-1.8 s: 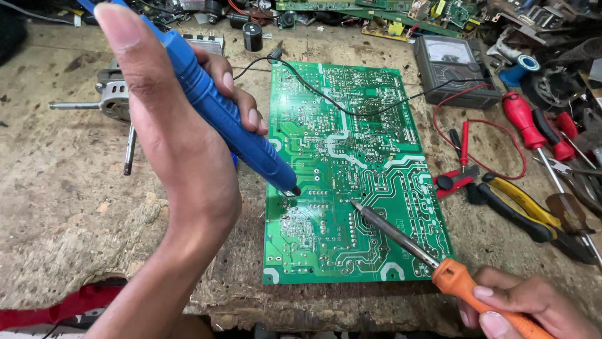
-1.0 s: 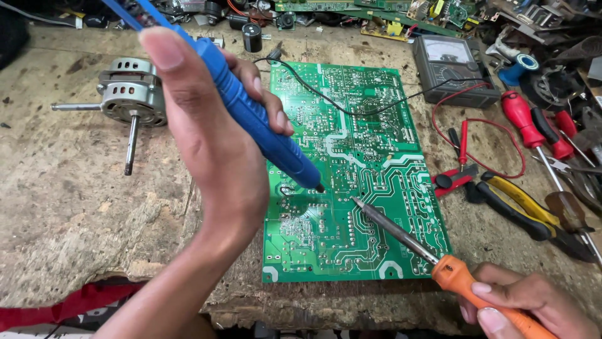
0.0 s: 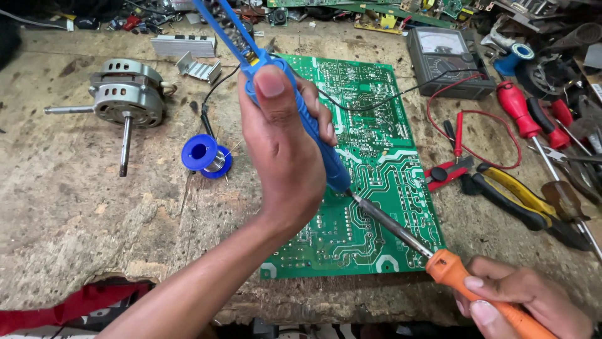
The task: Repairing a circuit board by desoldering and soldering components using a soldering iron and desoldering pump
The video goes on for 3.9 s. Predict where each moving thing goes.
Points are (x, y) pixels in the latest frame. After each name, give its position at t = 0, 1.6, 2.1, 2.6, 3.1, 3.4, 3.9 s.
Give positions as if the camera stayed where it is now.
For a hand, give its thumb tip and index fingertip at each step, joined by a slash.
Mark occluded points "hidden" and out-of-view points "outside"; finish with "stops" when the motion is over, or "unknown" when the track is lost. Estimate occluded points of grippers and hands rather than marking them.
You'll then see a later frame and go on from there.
blue desoldering pump: (287, 99) hidden (85, 196) (88, 203) (82, 211) (101, 219) (107, 215)
orange soldering iron: (447, 269) outside outside stops
large green circuit board: (346, 164) (346, 164) (346, 164) (346, 159) (364, 104) (374, 81) outside
right hand: (474, 304)/(459, 287) outside outside (408, 276)/(393, 262) (476, 160)/(489, 157) (481, 79)/(498, 86) outside

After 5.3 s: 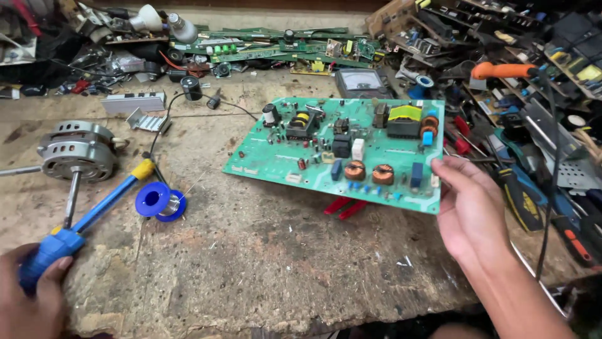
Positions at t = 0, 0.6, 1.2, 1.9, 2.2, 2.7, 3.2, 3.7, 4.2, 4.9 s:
large green circuit board: (340, 149) (271, 188) (269, 190) (264, 187) stops
yellow and black cutting pliers: hidden (436, 209) (461, 139) (309, 144) (302, 151) (299, 152) (290, 156) (285, 160) (287, 157) (302, 162)
left hand: (65, 257)/(37, 249) (103, 243)/(71, 225) (264, 211)/(247, 184) (262, 205)/(250, 179) (260, 202)/(246, 183) (262, 203)/(242, 179) (263, 206)/(240, 186) stops
right hand: (434, 165)/(440, 160) (389, 220)/(387, 199) (484, 117)/(468, 103) (312, 106)/(311, 132) (300, 113)/(303, 133) (293, 109)/(302, 123) (268, 121)/(268, 120) (265, 125)/(264, 125) (274, 121)/(276, 122) (307, 134)/(302, 114)

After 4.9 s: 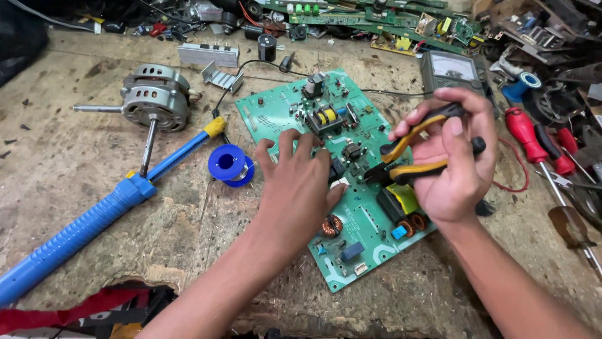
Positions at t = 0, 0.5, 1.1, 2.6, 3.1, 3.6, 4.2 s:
large green circuit board: (339, 169) (338, 169) (351, 165) (480, 17) (438, 0) (471, 15) (396, 198)
yellow and black cutting pliers: (412, 153) (468, 140) (501, 146) (541, 185) stops
left hand: (344, 192)/(320, 168) (346, 190)/(325, 167) (374, 284)/(350, 227) outside unknown
right hand: (449, 123)/(439, 97) (537, 96)/(523, 68) (483, 138)/(476, 134) outside outside (584, 10)/outside (523, 285)/(512, 277)

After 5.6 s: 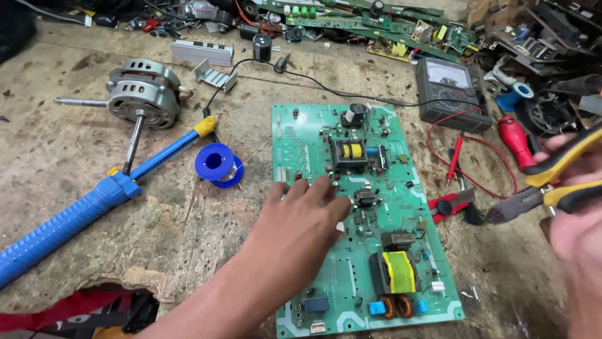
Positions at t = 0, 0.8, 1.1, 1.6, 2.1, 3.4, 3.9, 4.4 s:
large green circuit board: (356, 209) (348, 205) (348, 205) (349, 206) (349, 208) (346, 205) (346, 204) (342, 202)
yellow and black cutting pliers: (560, 181) (393, 180) (386, 180) (377, 176) (386, 183) (379, 192) (378, 189) (394, 182)
right hand: outside/(565, 171) (459, 173)/(431, 190) (434, 167)/(419, 194) (405, 163)/(370, 176) (418, 159)/(379, 164) (408, 185)/(401, 153) (389, 160)/(400, 149) (411, 145)/(423, 132)

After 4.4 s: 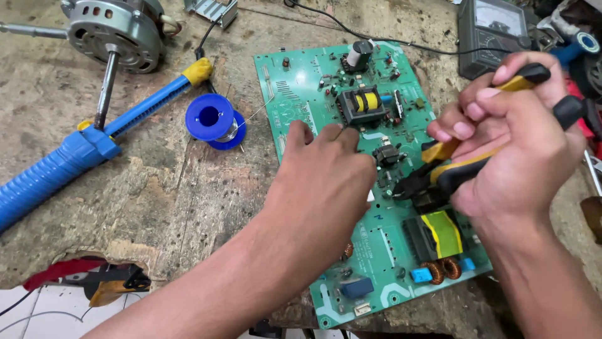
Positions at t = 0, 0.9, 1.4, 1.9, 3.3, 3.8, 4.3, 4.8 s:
large green circuit board: (369, 173) (371, 171) (372, 170) (372, 170) (378, 175) (377, 174) (381, 176) (383, 169)
yellow and black cutting pliers: (461, 155) (460, 157) (498, 156) (492, 154) (503, 162) (496, 167) (543, 140) outside
left hand: (352, 213)/(350, 192) (362, 209)/(359, 175) (363, 212)/(360, 173) (364, 211)/(362, 170) (370, 209)/(368, 164) (368, 211)/(368, 165) (369, 210)/(366, 159) (357, 202)/(364, 154)
right hand: (483, 104)/(507, 85) (526, 126)/(507, 78) (584, 121)/(572, 93) (590, 125)/(573, 87) (571, 162)/(593, 90) (542, 144)/(534, 97) outside (578, 103)/(598, 89)

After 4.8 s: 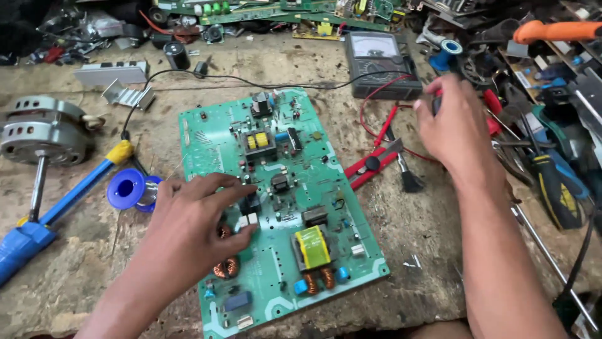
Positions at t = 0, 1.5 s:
large green circuit board: (271, 198) (236, 194)
yellow and black cutting pliers: (438, 104) (424, 144)
left hand: (254, 230)/(253, 189) (258, 233)/(249, 202)
right hand: (419, 106)/(430, 93) (425, 182)/(434, 163)

